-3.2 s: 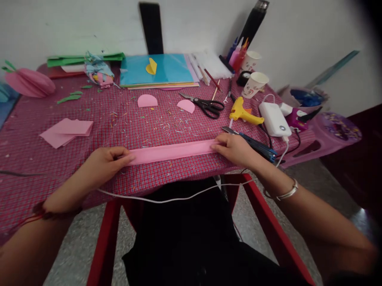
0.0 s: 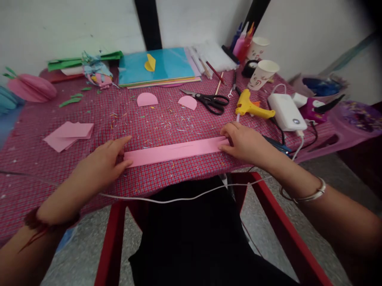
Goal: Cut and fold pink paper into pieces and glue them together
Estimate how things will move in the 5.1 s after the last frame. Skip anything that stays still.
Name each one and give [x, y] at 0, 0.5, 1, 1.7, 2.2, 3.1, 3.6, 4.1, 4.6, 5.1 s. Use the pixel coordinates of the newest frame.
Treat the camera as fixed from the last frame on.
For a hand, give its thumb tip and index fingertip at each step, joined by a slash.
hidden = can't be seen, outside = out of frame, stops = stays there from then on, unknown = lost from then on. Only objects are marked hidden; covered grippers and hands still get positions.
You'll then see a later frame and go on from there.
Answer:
folded pink paper sheet: [176, 151] [177, 150] [177, 151] [176, 151] [177, 151] [173, 153] [169, 153] [171, 153] [165, 153] [168, 152]
blue utility knife: [269, 141] [269, 141] [269, 141] [269, 141] [269, 141] [263, 136] [261, 136] [254, 144] [256, 144] [258, 150]
left hand: [130, 155]/[131, 139] [142, 164]/[163, 156] [151, 167]/[159, 154] [181, 184]/[181, 154] [173, 184]/[152, 154] [150, 187]/[134, 151] [217, 144]/[218, 138] [220, 144]/[217, 149] [232, 142]/[223, 145] [230, 141]/[221, 145]
right hand: [224, 143]/[223, 137] [228, 145]/[223, 132] [226, 152]/[220, 153] [203, 181]/[198, 152] [218, 175]/[222, 151] [258, 152]/[252, 138] [259, 143]/[254, 131] [259, 149]/[248, 139] [259, 148]/[248, 141] [263, 155]/[251, 147]

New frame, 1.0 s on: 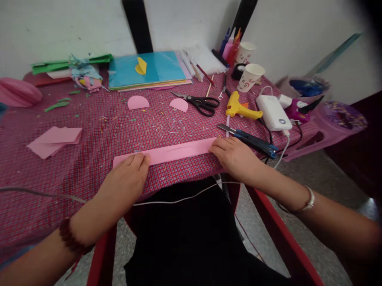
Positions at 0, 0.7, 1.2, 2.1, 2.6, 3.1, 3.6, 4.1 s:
folded pink paper sheet: [167, 154] [166, 154] [167, 154] [163, 156] [159, 156] [161, 156] [155, 156] [158, 155]
blue utility knife: [249, 140] [249, 140] [249, 140] [247, 137] [248, 136] [241, 144] [242, 144] [245, 150]
left hand: [141, 171]/[149, 158] [172, 187]/[171, 157] [164, 187]/[142, 158] [139, 191]/[122, 155] [207, 145]/[208, 139] [209, 145]/[206, 151] [221, 143]/[213, 146] [219, 142]/[211, 147]
right hand: [215, 153]/[211, 154] [195, 183]/[188, 154] [209, 176]/[212, 152] [244, 152]/[239, 139] [247, 143]/[242, 132] [247, 149]/[236, 140] [247, 148]/[236, 141] [250, 155]/[239, 147]

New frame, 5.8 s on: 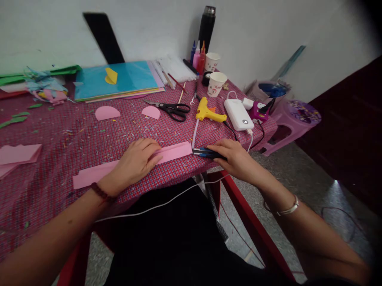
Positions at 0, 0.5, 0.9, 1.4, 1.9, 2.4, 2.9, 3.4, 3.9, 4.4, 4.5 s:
folded pink paper sheet: [119, 166] [119, 165] [118, 167] [121, 165] [148, 159] [152, 158] [152, 159] [151, 160] [139, 162] stops
blue utility knife: [206, 153] [201, 156] [199, 158] [195, 160] [192, 159] [188, 161] [181, 163] [175, 166] [173, 165] [168, 169] [163, 168]
left hand: [163, 158]/[161, 152] [168, 172]/[175, 151] [169, 171]/[174, 150] [167, 163]/[172, 146] [150, 155]/[153, 142] [150, 155]/[154, 141] [150, 154]/[154, 141] [146, 152]/[152, 140] [122, 163]/[126, 145] stops
right hand: [214, 157]/[205, 148] [202, 160]/[196, 153] [202, 161]/[195, 155] [202, 164]/[195, 158] [197, 163]/[190, 157] [193, 166]/[186, 159] [187, 167]/[180, 161] [183, 170]/[176, 163] [179, 169]/[173, 161] [173, 173]/[166, 165] [169, 172]/[161, 165]

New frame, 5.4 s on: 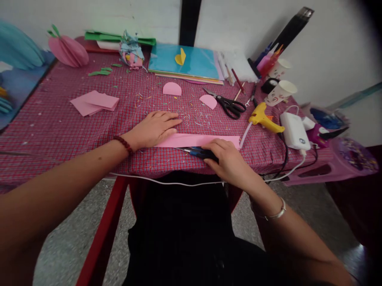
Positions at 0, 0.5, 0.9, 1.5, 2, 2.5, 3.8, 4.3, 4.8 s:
folded pink paper sheet: [188, 141] [187, 140] [186, 141] [186, 139] [185, 137] [190, 137] [195, 141] [195, 141] [203, 139]
narrow pink paper strip: hidden hidden hidden hidden hidden hidden [196, 143] [151, 49] [160, 85]
blue utility knife: [201, 153] [195, 153] [194, 154] [185, 151] [175, 150] [169, 151] [221, 119] stops
left hand: [176, 131]/[182, 122] [176, 130]/[181, 123] [174, 136]/[180, 124] [174, 135]/[180, 123] [172, 130]/[180, 122] [173, 131]/[181, 123] [188, 148]/[185, 151] [151, 65]/[149, 69] [186, 146]/[198, 141]
right hand: [206, 158]/[201, 150] [201, 159]/[195, 152] [200, 159]/[194, 151] [190, 156]/[185, 150] [182, 155]/[178, 149] [174, 157]/[171, 149] unknown

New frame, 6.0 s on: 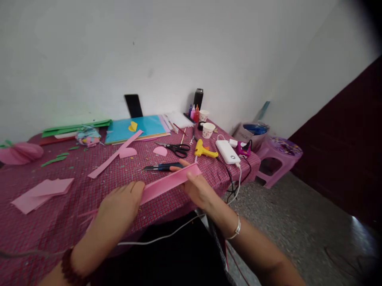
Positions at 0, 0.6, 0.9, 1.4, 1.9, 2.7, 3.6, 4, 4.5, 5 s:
folded pink paper sheet: [152, 191] [144, 180] [153, 178] [158, 158] [157, 193] [182, 225] [167, 206] [174, 219] [179, 220] [178, 219]
left hand: [136, 192]/[140, 196] [139, 216]/[141, 209] [139, 219]/[145, 214] [154, 182]/[157, 184] [157, 195]/[157, 185] unknown
right hand: [187, 172]/[180, 161] [161, 147]/[162, 144] [174, 142]/[175, 138] [143, 175]/[147, 170] [156, 186]/[154, 183] [181, 185]/[179, 183] [170, 204]/[168, 203] [173, 210]/[165, 205] [181, 198]/[180, 207] [182, 195]/[180, 205]

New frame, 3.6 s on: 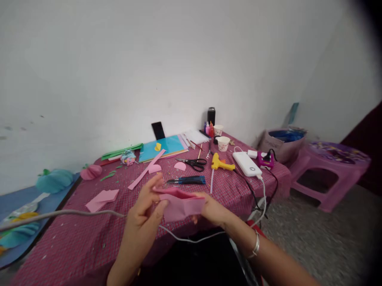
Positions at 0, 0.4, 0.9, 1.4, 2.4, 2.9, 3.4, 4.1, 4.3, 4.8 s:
folded pink paper sheet: [181, 205] [185, 214] [188, 214] [188, 215] [186, 214] [188, 209] [190, 212] [193, 244] [193, 246] [169, 202]
left hand: [165, 199]/[170, 205] [168, 205]/[172, 210] [168, 207]/[170, 214] [169, 206]/[169, 219] [166, 207]/[164, 213] unknown
right hand: [186, 209]/[185, 209] [187, 210]/[181, 207] [193, 201]/[193, 209] [194, 199]/[193, 208] [201, 195]/[199, 200] [198, 194]/[202, 201] [201, 193]/[208, 202] [190, 222]/[195, 230] [187, 217]/[189, 221] [187, 199]/[184, 186]

